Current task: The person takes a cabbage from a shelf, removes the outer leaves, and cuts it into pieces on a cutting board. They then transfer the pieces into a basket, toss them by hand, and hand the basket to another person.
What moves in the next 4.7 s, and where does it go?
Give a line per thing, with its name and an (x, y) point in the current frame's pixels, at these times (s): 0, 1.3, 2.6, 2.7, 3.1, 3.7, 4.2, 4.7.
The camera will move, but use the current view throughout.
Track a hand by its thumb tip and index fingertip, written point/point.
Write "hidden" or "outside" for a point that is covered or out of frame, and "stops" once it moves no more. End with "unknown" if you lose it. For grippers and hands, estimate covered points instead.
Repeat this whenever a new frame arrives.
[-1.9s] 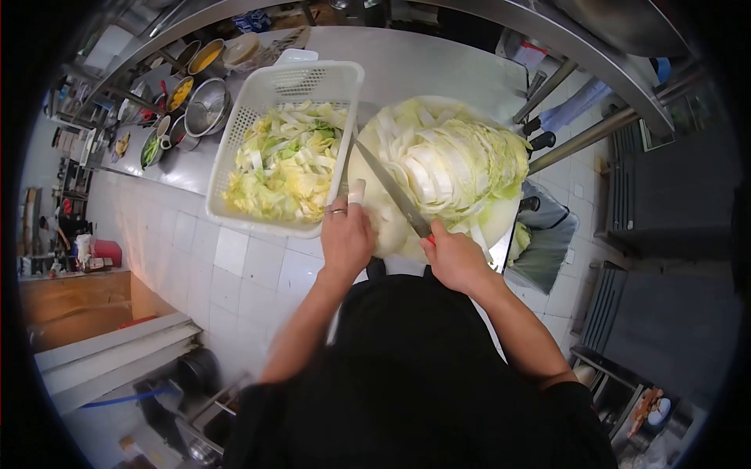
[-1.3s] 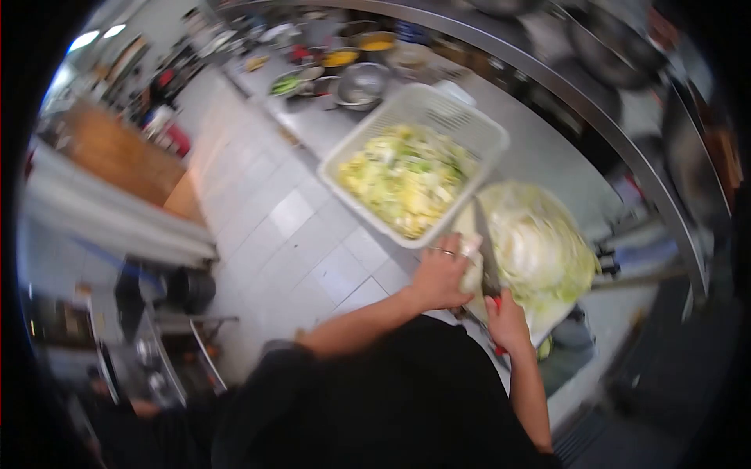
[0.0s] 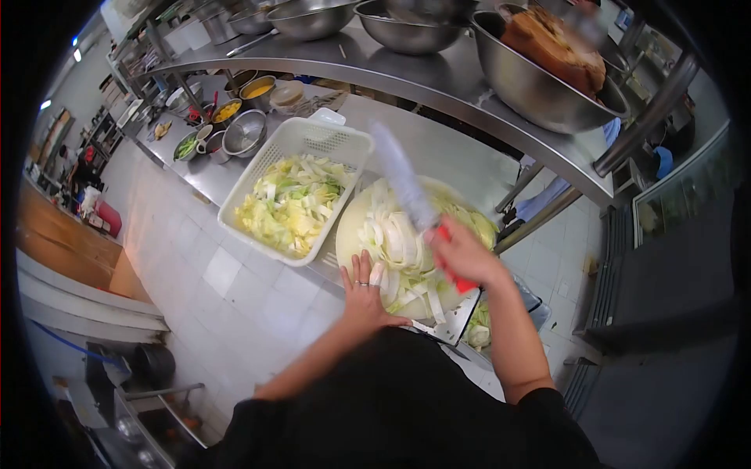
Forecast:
red-handled kitchen knife: (420, 209) (408, 172) stops
sliced napa cabbage: (405, 240) (404, 228) (397, 188) (376, 164) (315, 148) (323, 170) (316, 166) (302, 200)
left hand: (408, 318)/(378, 258) (404, 273)/(378, 209) (360, 218)/(350, 144) (336, 193)/(324, 118) (278, 134)/(285, 118) (285, 148)/(281, 140) (278, 163)/(275, 146) (338, 184)/(334, 166)
right hand: (425, 231)/(432, 235) (394, 229)/(425, 193) (351, 187)/(397, 149) (323, 161)/(371, 123) (287, 133)/(308, 113) (288, 125)/(305, 127) (289, 168)/(300, 150) (412, 175)/(442, 150)

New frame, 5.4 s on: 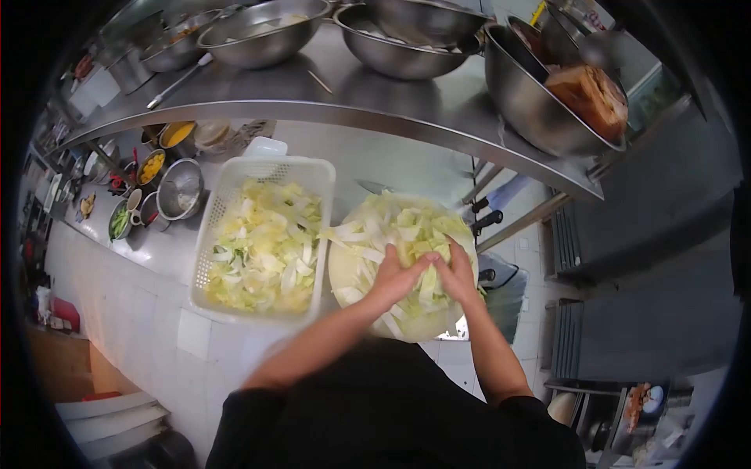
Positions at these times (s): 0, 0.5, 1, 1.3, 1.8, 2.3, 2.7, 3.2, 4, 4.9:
sliced napa cabbage: (268, 246) (268, 246) (272, 226) (276, 231) (273, 212) (272, 218) (269, 227) (263, 225) (273, 238) (264, 227)
left hand: (431, 255)/(400, 243) (328, 214)/(289, 200) (242, 232)/(226, 215) (250, 242)/(232, 217) (244, 224)/(235, 201) (245, 222)/(226, 196) (223, 214)/(208, 184) (229, 200)/(215, 177) (233, 221)/(226, 205) (239, 216)/(226, 194)
right hand: (437, 252)/(452, 231) (331, 229)/(335, 191) (244, 234)/(241, 204) (251, 248)/(246, 211) (255, 213)/(248, 184) (253, 208)/(255, 180) (262, 200)/(258, 181) (233, 198)/(230, 176) (266, 228)/(268, 204) (258, 217)/(265, 206)

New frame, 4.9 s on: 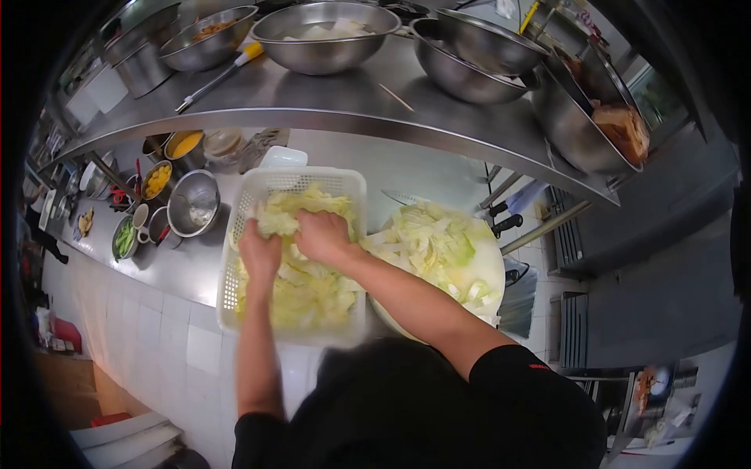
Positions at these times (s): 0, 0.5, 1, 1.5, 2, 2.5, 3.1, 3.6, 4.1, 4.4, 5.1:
sliced napa cabbage: (293, 240) (285, 254) stops
left hand: (272, 232)/(256, 208) (385, 251)/(362, 222) (437, 241)/(426, 221) (362, 202)/(355, 196) (338, 269)/(299, 234) (440, 305)/(421, 259) (366, 294)/(368, 264) (350, 341)/(332, 304) (330, 345)/(317, 317) (373, 329)/(364, 302) (359, 298)/(355, 291)
right hand: (298, 232)/(302, 220) (441, 194)/(459, 185) (419, 295)/(438, 242) (367, 246)/(373, 197) (375, 206)/(377, 183) (458, 326)/(464, 275) (398, 262)/(399, 248) (365, 181)/(367, 176) (349, 232)/(346, 221) (369, 211)/(365, 204) (367, 266)/(364, 262)

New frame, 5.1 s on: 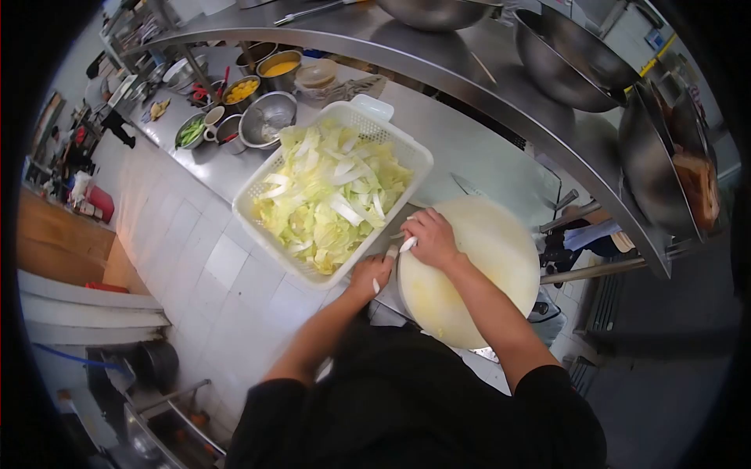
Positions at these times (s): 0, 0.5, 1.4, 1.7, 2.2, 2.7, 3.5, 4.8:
left hand: (387, 263)/(387, 255) (353, 185)/(348, 176) (282, 227)/(274, 201) (282, 228)/(278, 207) (285, 227)/(282, 213) (284, 229)/(280, 221) (288, 229)/(286, 221) (310, 246)/(301, 251)
right hand: (407, 233)/(406, 228) (375, 162)/(377, 161) (407, 219)/(398, 210) (393, 239)/(395, 237) (379, 247)/(379, 234) (412, 210)/(431, 198) (362, 251)/(379, 223) (371, 249)/(375, 248)

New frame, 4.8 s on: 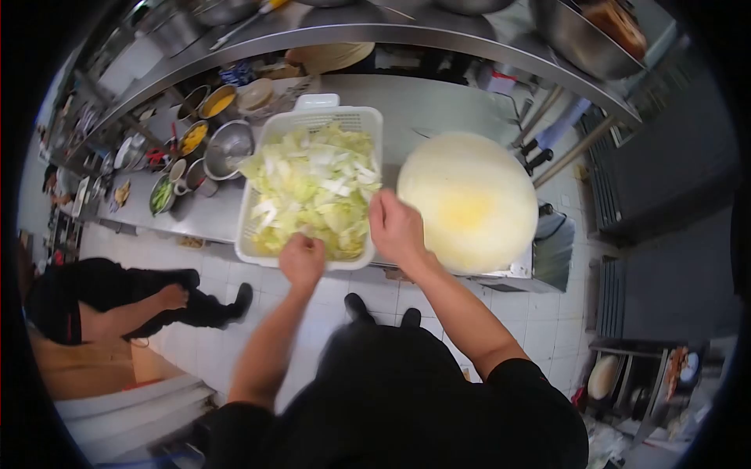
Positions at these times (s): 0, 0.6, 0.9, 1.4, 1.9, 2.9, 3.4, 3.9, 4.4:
white plastic basket: (311, 188) (312, 187) (312, 187) (312, 187) (312, 187) (294, 192) (286, 192) (294, 192) (298, 190)
sliced napa cabbage: (312, 190) (314, 192) (322, 189) (319, 189) (302, 184) (312, 201) (311, 201) (294, 196) (322, 198)
left hand: (315, 236)/(309, 244) (288, 173)/(262, 156) (312, 157)/(302, 131) (309, 177)/(281, 152) (279, 152)/(283, 144) (276, 245)/(263, 220) (268, 240)/(255, 219) stops
right hand: (371, 201)/(375, 200) (295, 226)/(304, 172) (314, 202)/(326, 171) (301, 217)/(315, 162) (300, 180)/(311, 140) (268, 150)/(272, 135) (285, 181)/(281, 170) (298, 171)/(302, 156) (277, 163)/(281, 145)

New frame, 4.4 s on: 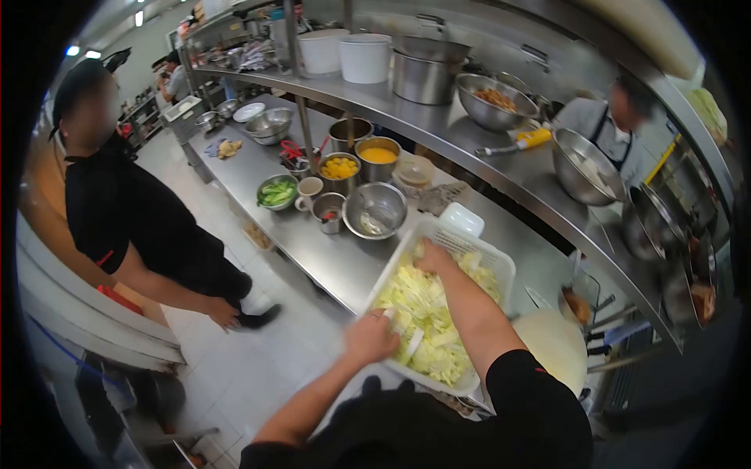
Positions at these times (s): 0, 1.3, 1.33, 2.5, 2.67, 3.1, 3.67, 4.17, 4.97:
white plastic basket: (439, 305) (447, 308) (447, 308) (422, 313) (411, 324) (350, 348) (246, 125) stops
sliced napa cabbage: (437, 311) (455, 311) (456, 311) (422, 322) stops
left hand: (395, 332)/(392, 309) (457, 300)/(458, 267) (456, 301)/(458, 271) (350, 354)/(354, 335) (325, 378)/(330, 355) (267, 406)/(265, 384) (263, 358)/(260, 349) (486, 321)/(498, 304) (465, 342)/(479, 329)
right hand: (416, 257)/(424, 241) (465, 301)/(474, 293) (463, 302)/(473, 294) (471, 380)/(470, 375) (454, 377)/(454, 371) (410, 377)/(406, 366) (557, 348)/(561, 337) (507, 341)/(523, 323) (574, 404)/(579, 394)

